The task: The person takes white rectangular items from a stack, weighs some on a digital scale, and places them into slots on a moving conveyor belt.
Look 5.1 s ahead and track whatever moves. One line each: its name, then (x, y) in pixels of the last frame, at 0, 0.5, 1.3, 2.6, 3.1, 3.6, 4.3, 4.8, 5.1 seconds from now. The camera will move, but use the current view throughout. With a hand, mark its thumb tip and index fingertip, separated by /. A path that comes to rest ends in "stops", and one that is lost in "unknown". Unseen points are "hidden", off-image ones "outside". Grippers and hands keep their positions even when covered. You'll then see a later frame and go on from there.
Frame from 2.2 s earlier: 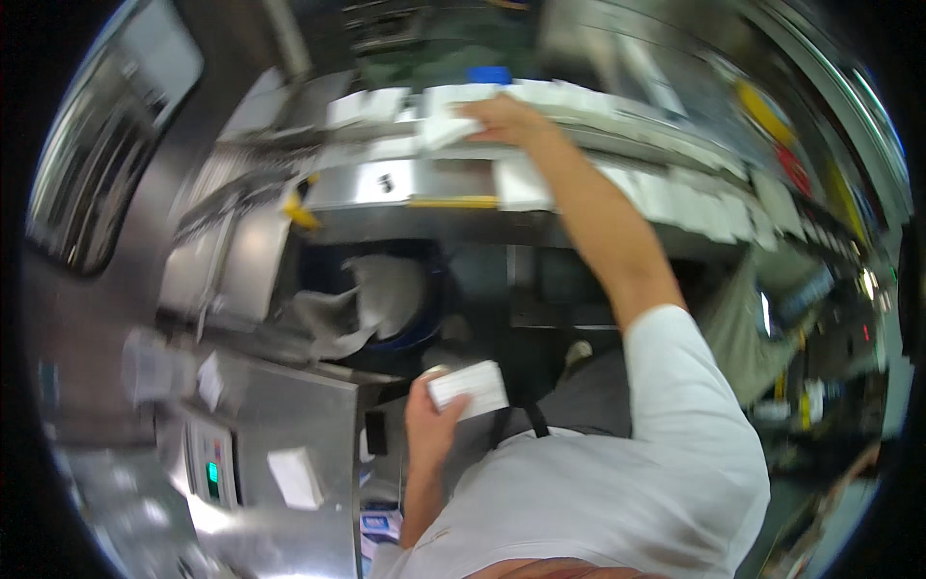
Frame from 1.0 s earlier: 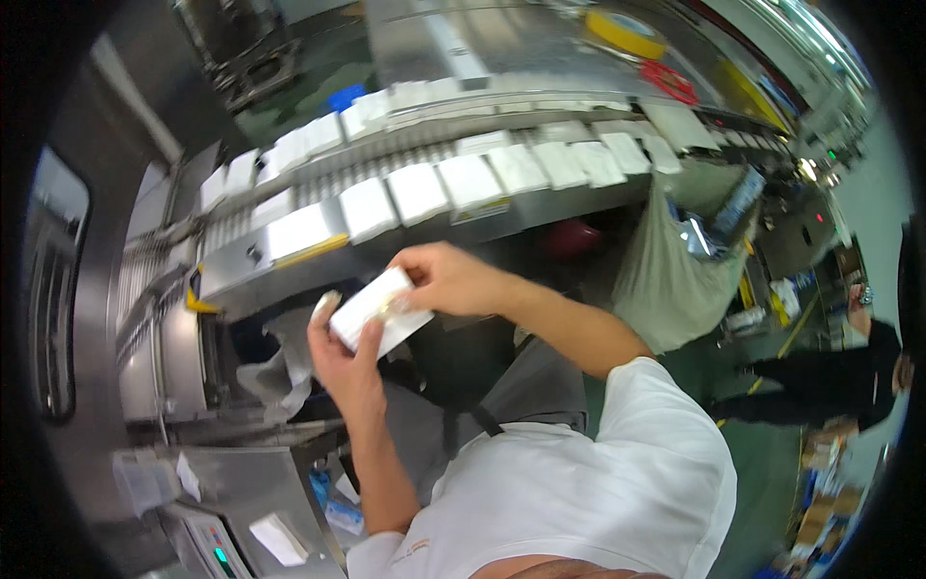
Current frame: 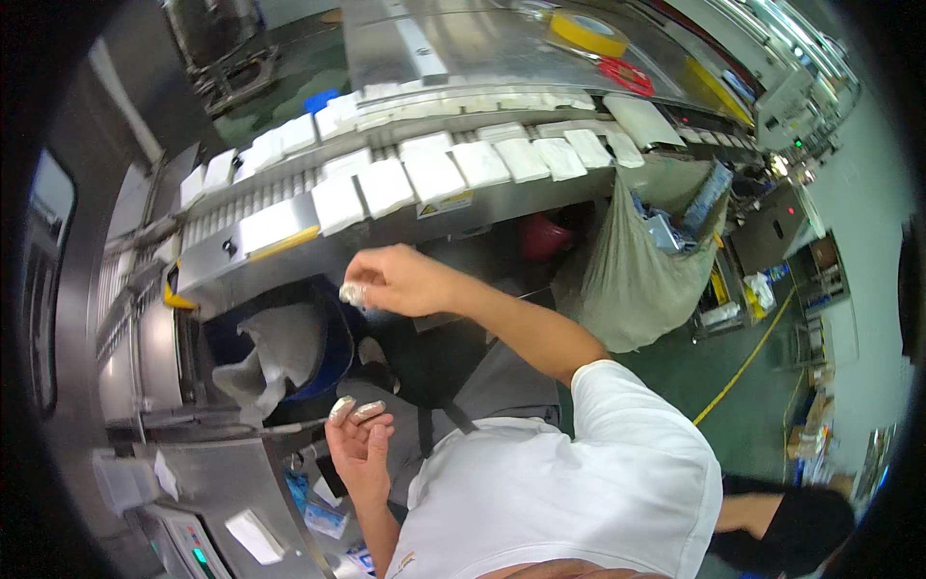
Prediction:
white folded wipe stack: (255, 536) (255, 536) (260, 548) (425, 374) (387, 370) (308, 106) (293, 127) hidden hidden
left hand: (380, 427)/(350, 404) outside (285, 542)/(246, 552) (421, 387)/(393, 357) (380, 372)/(338, 335) (357, 424)/(311, 392) (407, 437)/(367, 397) (364, 498)/(323, 478) outside
right hand: (360, 293)/(354, 284) (281, 403)/(277, 403) (263, 540)/(246, 527) (449, 370)/(437, 348) (410, 344)/(397, 330) (313, 101)/(328, 101) (400, 290)/(391, 276) (399, 411)/(381, 406) (389, 424)/(377, 424)

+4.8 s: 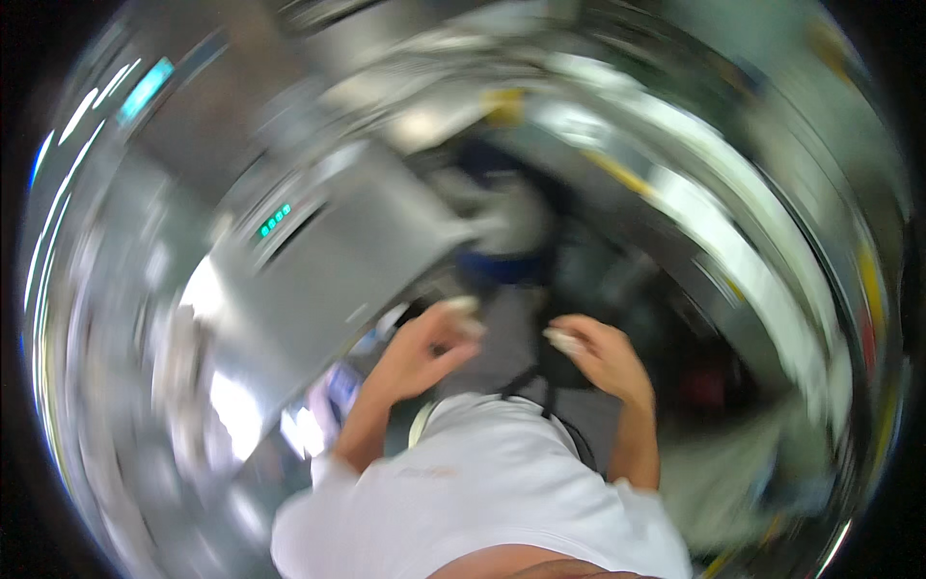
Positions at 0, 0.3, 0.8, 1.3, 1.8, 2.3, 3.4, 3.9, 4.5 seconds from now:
white folded wipe stack: hidden hidden (163, 335) (178, 323) (252, 266) (475, 276) (557, 319) (589, 338) (670, 256)
white folded wipe stack: hidden hidden hidden (177, 325) (253, 271) (455, 275) (336, 273) stops
left hand: (468, 352)/(467, 307) (298, 367)/(284, 354) (176, 348)/(155, 327) (173, 342)/(160, 317) (253, 304)/(224, 279) (441, 310)/(441, 262) (506, 334)/(510, 277) (571, 340)/(576, 314) (622, 266)/(620, 232)
right hand: (566, 344)/(559, 327) (540, 342)/(531, 333) (530, 331)/(523, 325) (521, 331)/(515, 325) (420, 320)/(406, 289) (459, 319)/(485, 259) (562, 326)/(579, 279) (608, 351)/(622, 328) (693, 264)/(692, 258)

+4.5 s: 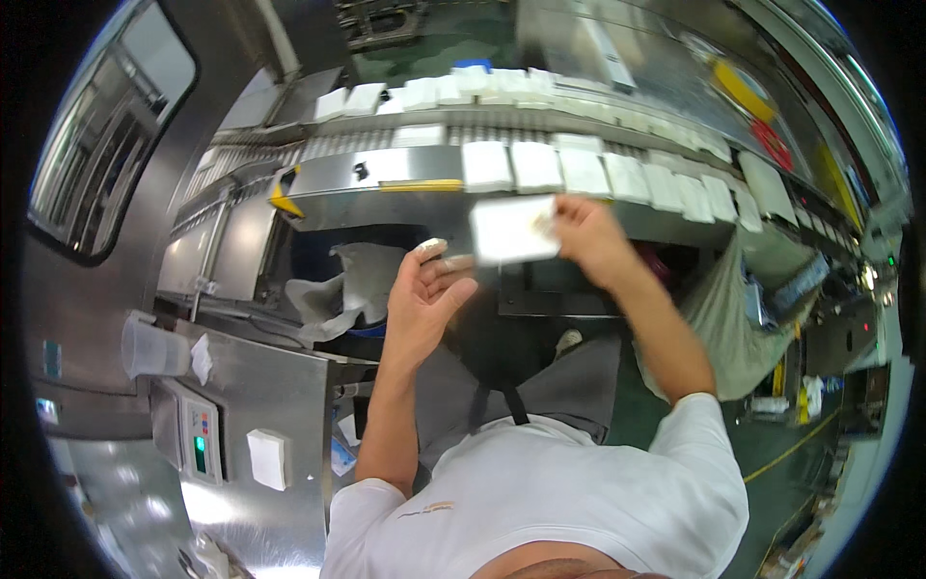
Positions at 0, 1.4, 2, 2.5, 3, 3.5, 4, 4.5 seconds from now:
white folded wipe stack: hidden (438, 131) (412, 285) (410, 364) (421, 362) (431, 333) (487, 262) (466, 115)
white folded wipe stack: hidden hidden hidden (375, 142) (454, 130) (481, 84) hidden hidden
left hand: (471, 284)/(450, 250) (424, 363)/(414, 347) (401, 288)/(385, 270) (400, 365)/(384, 345) (411, 365)/(393, 346) (417, 334)/(397, 312) (473, 260)/(451, 231) (462, 353)/(439, 319)
right hand: (541, 221)/(538, 213) (436, 112)/(449, 121) (417, 196)/(421, 200) (421, 133)/(441, 128) (454, 118)/(464, 122) (459, 107)/(468, 115) (513, 257)/(501, 243) (493, 106)/(493, 114)

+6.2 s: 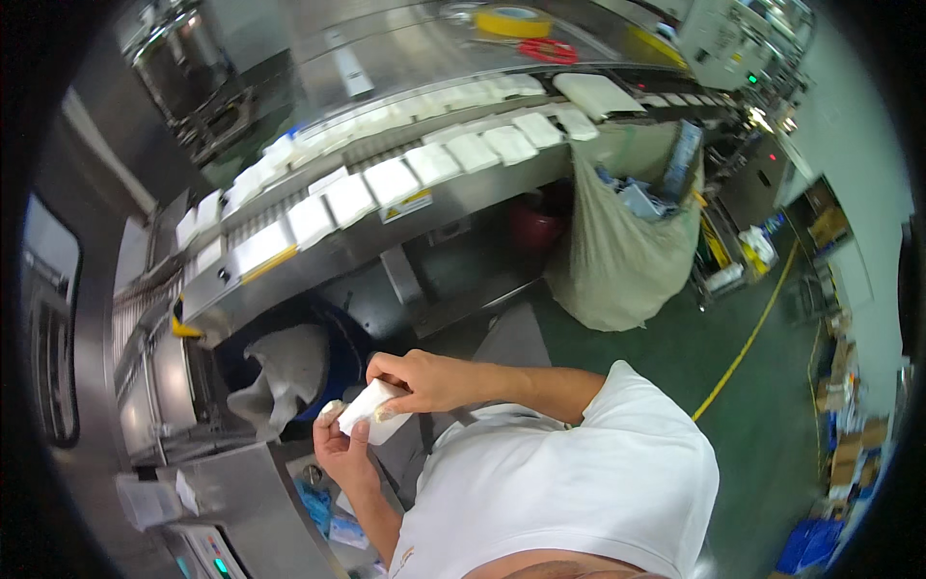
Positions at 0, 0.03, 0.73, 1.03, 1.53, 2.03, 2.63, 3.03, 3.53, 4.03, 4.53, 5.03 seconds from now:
white folded wipe stack: (373, 411) (378, 406) (393, 381) (392, 376) (366, 373) (253, 155) hidden hidden hidden hidden hidden hidden
white folded wipe stack: hidden hidden hidden hidden hidden hidden outside outside outside outside (277, 537) (275, 544)
white folded wipe stack: hidden hidden hidden hidden hidden hidden hidden hidden hidden outside (270, 508) (267, 484)
left hand: (363, 420)/(336, 405) (366, 415)/(338, 401) (388, 383)/(362, 369) (391, 379)/(364, 364) (373, 370)/(333, 344) (351, 402)/(312, 388) (312, 513)/(289, 509) outside outside outside (294, 534)/(256, 523) (302, 550)/(287, 552)
right hand: (389, 414)/(377, 387) (393, 407)/(383, 382) (415, 371)/(407, 354) (414, 366)/(402, 355) (397, 359)/(383, 347) (264, 149)/(271, 149) (284, 208)/(274, 200) (299, 310)/(285, 299) (317, 317)/(309, 310) (298, 470)/(280, 465) (294, 510)/(257, 498) (276, 475)/(263, 473)

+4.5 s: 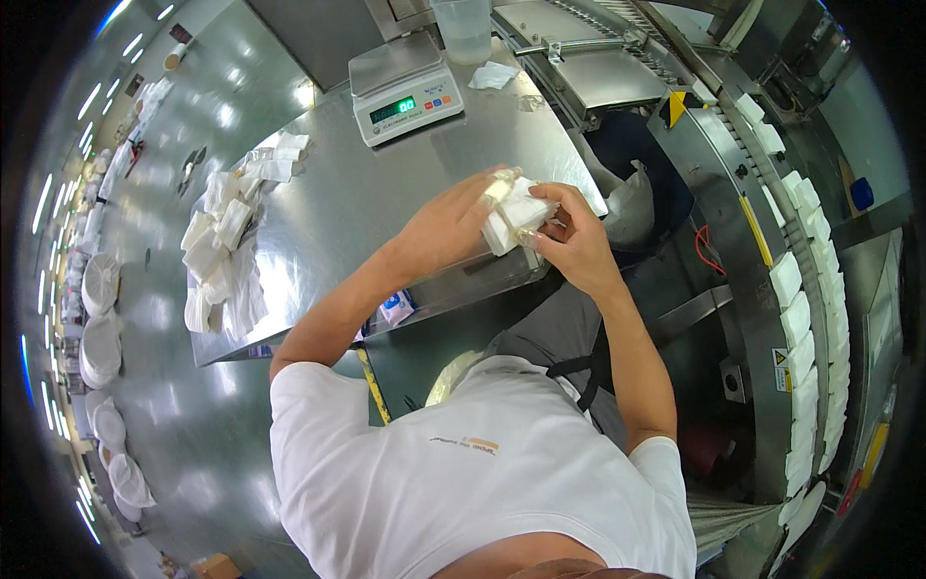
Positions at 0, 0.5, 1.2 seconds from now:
white folded wipe stack: (508, 221) (519, 229) (420, 208)
white folded wipe stack: (528, 207) (550, 204) (622, 276)
left hand: (487, 228)/(508, 186) (481, 246)/(484, 230) (558, 311)/(547, 217)
right hand: (529, 239)/(537, 191) (568, 221)/(561, 200) (652, 283)/(646, 265)

